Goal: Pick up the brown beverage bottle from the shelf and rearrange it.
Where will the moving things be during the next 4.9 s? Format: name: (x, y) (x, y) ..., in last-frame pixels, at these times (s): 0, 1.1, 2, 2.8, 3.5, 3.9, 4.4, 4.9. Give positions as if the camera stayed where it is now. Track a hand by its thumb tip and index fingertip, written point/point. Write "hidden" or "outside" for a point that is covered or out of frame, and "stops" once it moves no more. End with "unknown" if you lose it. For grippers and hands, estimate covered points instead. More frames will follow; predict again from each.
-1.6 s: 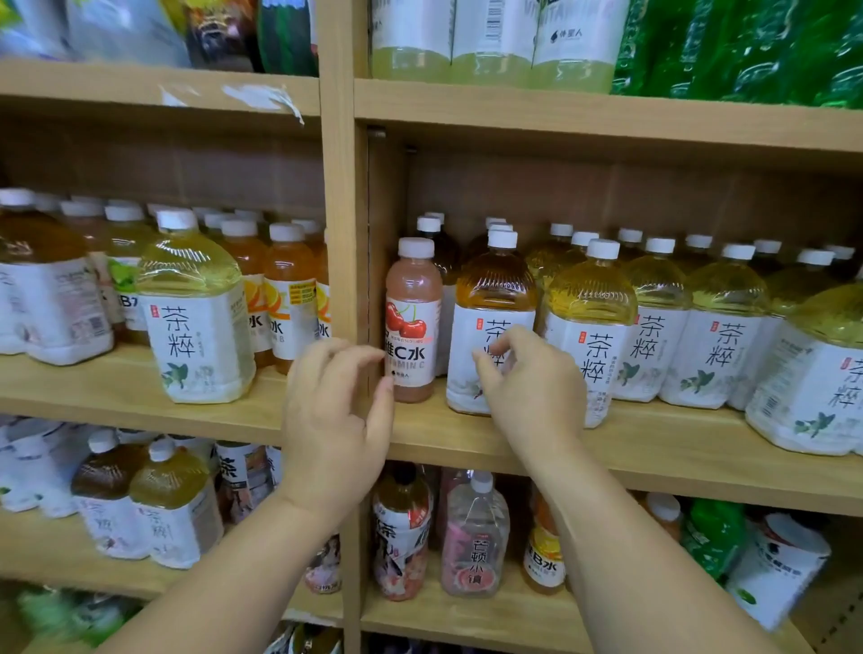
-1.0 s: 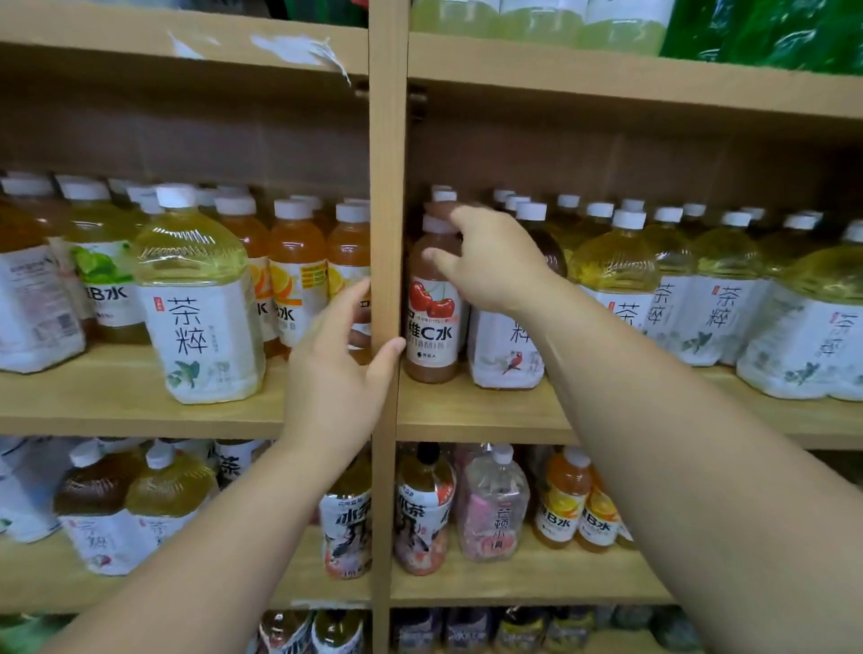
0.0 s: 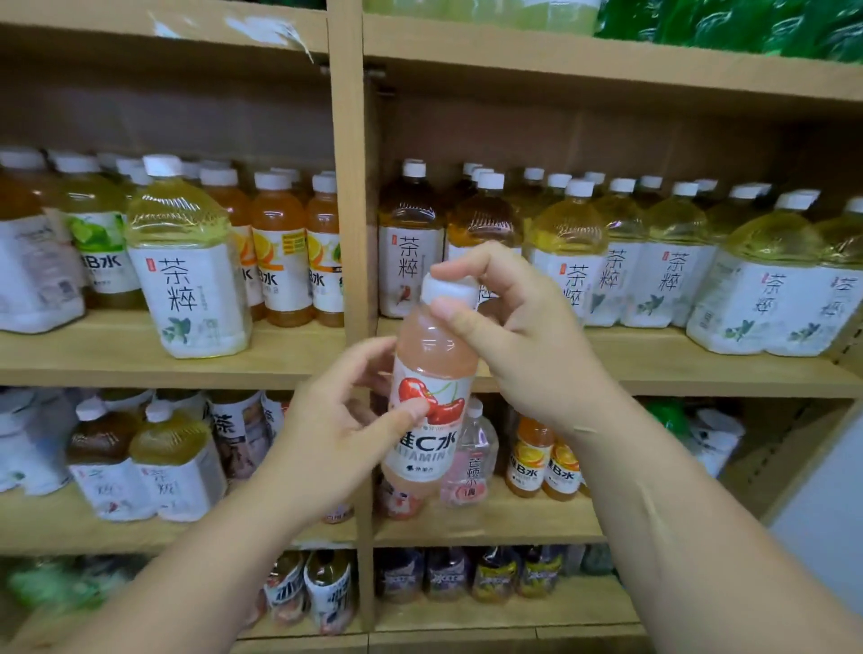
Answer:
pink cherry vitamin C water bottle: (431, 391) outside (61, 270) (92, 262) (63, 256) (41, 247) outside outside
brown tea bottle with red bird label: (24, 256) (24, 256) outside (35, 241) outside outside outside outside
left hand: (420, 403)/(410, 340) (23, 452)/(7, 389) outside (55, 241)/outside outside outside outside outside
right hand: (435, 297)/(436, 280) outside (37, 319)/(80, 266) (76, 305)/(116, 255) (46, 304)/(83, 258) (23, 294)/(58, 273) (2, 260)/(37, 251) outside

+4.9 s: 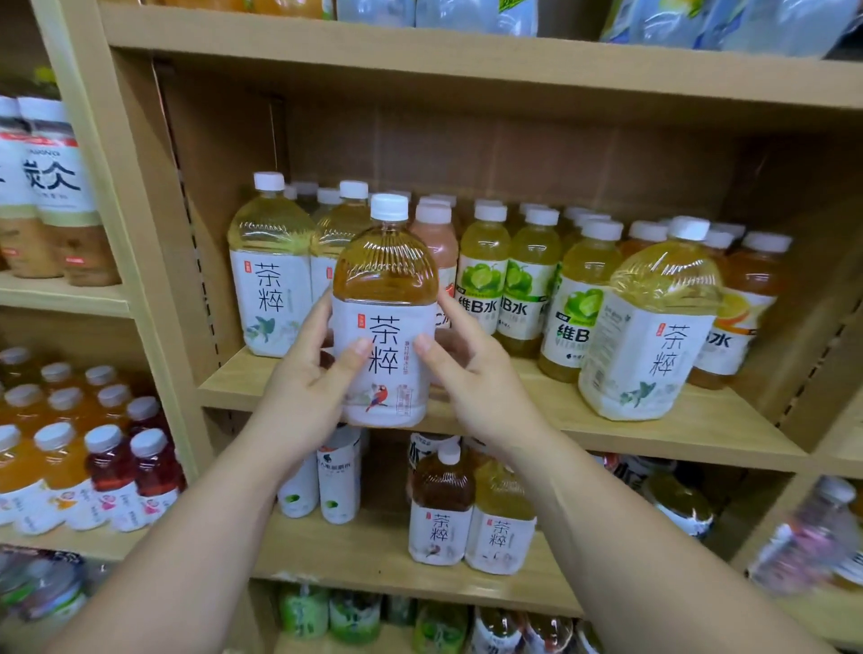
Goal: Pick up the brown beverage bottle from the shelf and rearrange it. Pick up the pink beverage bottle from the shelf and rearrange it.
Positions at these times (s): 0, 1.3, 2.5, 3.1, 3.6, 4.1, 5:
brown tea bottle with red bird label: (384, 317) outside (617, 605) (609, 590) outside outside outside
brown tea bottle with red bird label: (442, 506) (442, 506) (446, 506) (449, 517) (644, 594) outside outside
left hand: (371, 337)/(357, 289) outside/(673, 631) (457, 459)/(444, 445) (459, 462)/(457, 456) (658, 496)/(649, 481) outside outside
right hand: (417, 341)/(433, 285) outside/(742, 631) (640, 528)/(622, 520) (637, 519)/(619, 508) (824, 562)/(797, 552) outside outside

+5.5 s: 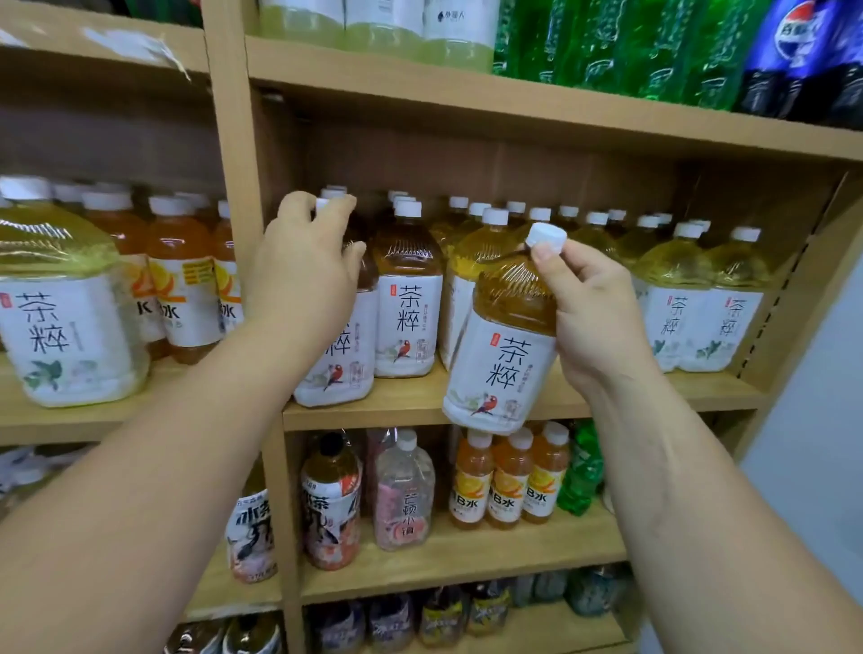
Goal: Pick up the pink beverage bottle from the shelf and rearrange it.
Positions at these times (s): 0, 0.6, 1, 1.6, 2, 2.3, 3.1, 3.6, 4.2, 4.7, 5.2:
brown tea bottle with red bird label: (508, 334) (494, 322) (496, 323) (496, 322) (495, 321) (497, 320) (544, 328) (623, 505) (571, 538) (561, 509) (607, 499)
brown tea bottle with red bird label: (340, 317) (333, 299) (336, 297) (333, 287) (329, 288) (329, 288) (329, 288) (329, 288) (329, 288) hidden hidden
left hand: (352, 238)/(339, 193) (331, 356)/(344, 261) (343, 346)/(360, 239) (333, 330)/(337, 233) (376, 385)/(401, 331) (390, 392)/(402, 344) (536, 378)/(504, 322) (601, 555)/(573, 460) (550, 589)/(539, 505) (550, 563)/(550, 492) (582, 549)/(572, 492)
right hand: (537, 240)/(514, 253) (508, 233)/(491, 257) (483, 275)/(506, 239) (491, 278)/(518, 236) (499, 322)/(532, 273) (501, 330)/(520, 287) (569, 362)/(564, 325) (652, 447)/(639, 426) (589, 487)/(577, 471) (619, 463)/(604, 464) (652, 454)/(663, 453)

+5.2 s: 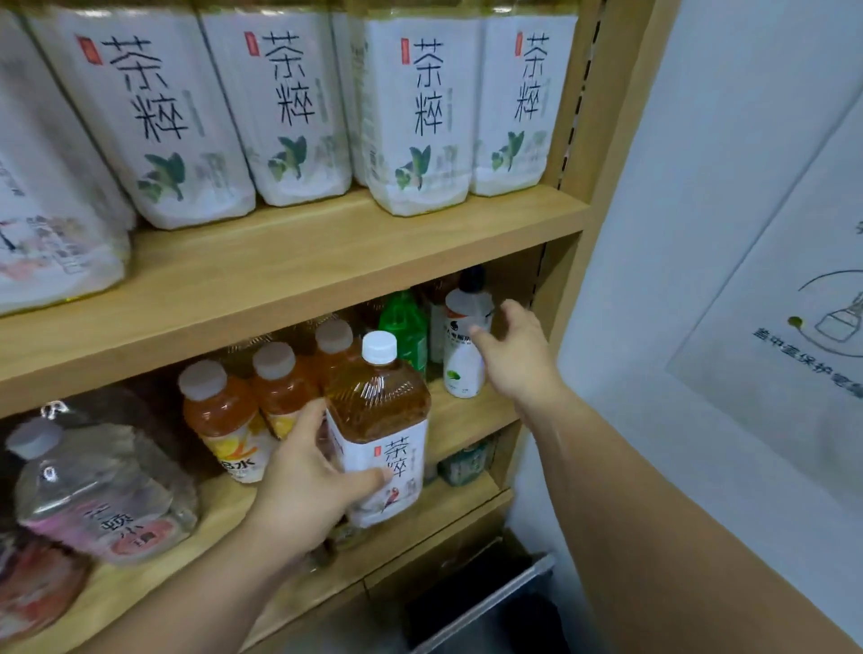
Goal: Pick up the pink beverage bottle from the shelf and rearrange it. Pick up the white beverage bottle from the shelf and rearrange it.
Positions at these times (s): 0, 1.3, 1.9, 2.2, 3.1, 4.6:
brown tea bottle with red bird label: (379, 432) (462, 393) (480, 353) (483, 332) (514, 337) hidden
white drink bottle with black cap: (467, 337) (647, 435) (590, 431) (586, 434) (532, 461) hidden
left hand: (386, 483)/(362, 415) (462, 426)/(428, 377) (484, 383)/(458, 383) (482, 361)/(460, 372) (489, 490)/(476, 413) unknown
right hand: (474, 324)/(492, 316) (611, 396)/(617, 386) (584, 395)/(592, 389) (588, 398)/(594, 394) (509, 383)/(514, 369) unknown

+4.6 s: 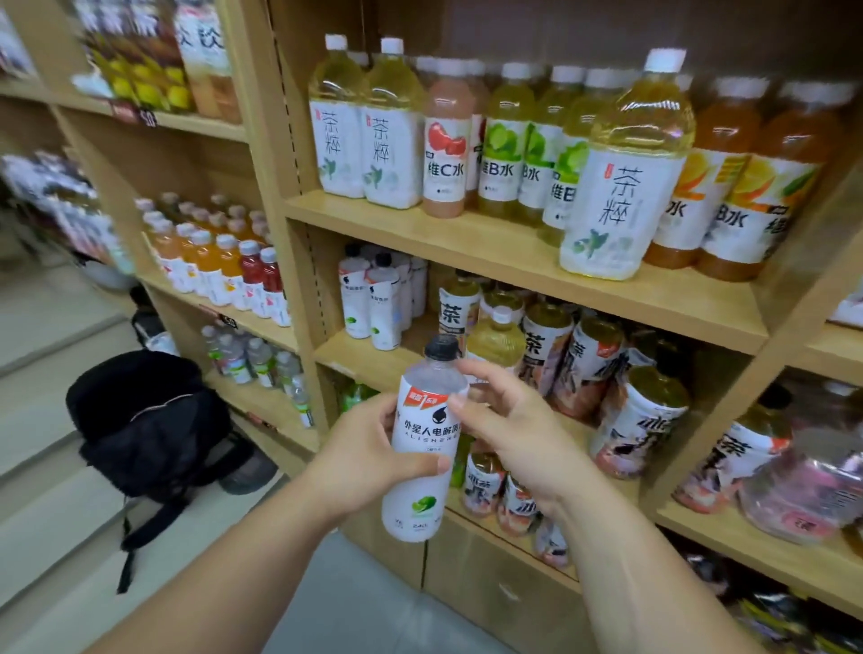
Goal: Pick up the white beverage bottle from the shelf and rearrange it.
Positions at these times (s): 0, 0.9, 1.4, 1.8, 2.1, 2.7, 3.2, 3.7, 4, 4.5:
white drink bottle with black cap: (423, 445) (361, 329) (347, 310) (355, 314) (348, 307) (335, 304) stops
yellow tea bottle with crane label: (494, 351) (494, 351) (494, 351) (494, 351) (494, 351) (494, 351) (494, 351) (490, 358) (487, 364) (482, 379)
left hand: (444, 464)/(440, 411) (372, 343)/(367, 305) (351, 320)/(355, 298) (342, 333)/(344, 300) (323, 345)/(330, 305) (308, 336)/(320, 313) (388, 352)/(393, 335) (485, 356)/(487, 314) (482, 368)/(484, 323) (476, 395)/(489, 342)
right hand: (450, 398)/(451, 361) (375, 319)/(376, 309) (349, 319)/(362, 300) (353, 322)/(370, 311) (350, 321)/(355, 316) (343, 316)/(352, 319) (447, 337)/(438, 334) (496, 343)/(509, 324) (490, 355)/(508, 327) (485, 377)/(501, 342)

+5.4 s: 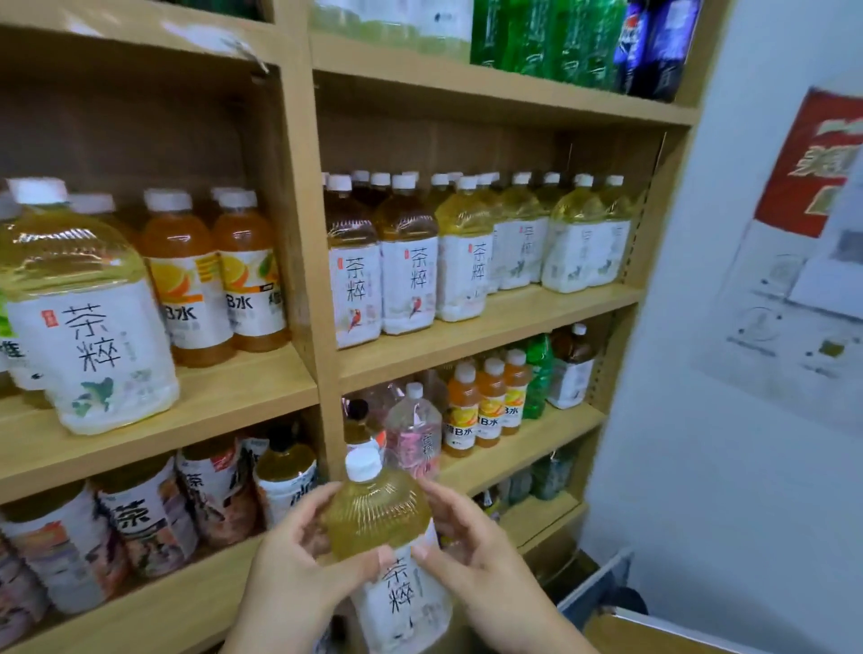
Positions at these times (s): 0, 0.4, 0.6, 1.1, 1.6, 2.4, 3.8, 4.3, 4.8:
yellow tea bottle with crane label: (388, 560) (507, 490) (519, 461) (548, 401) (579, 326) (532, 257) (513, 246) hidden hidden
left hand: (400, 592)/(358, 494) (541, 492)/(484, 424) (552, 459)/(504, 401) (520, 428)/(486, 391) (497, 375)/(483, 349) (493, 327)/(459, 291) (455, 361)/(409, 329) (281, 377)/(245, 350) (65, 372)/outside
right hand: (407, 546)/(415, 485) (534, 515)/(525, 450) (536, 483)/(530, 412) (555, 410)/(562, 365) (582, 335)/(595, 298) (540, 262)/(549, 232) (505, 299)/(518, 269) (374, 296)/(388, 267) (105, 325)/(125, 264)

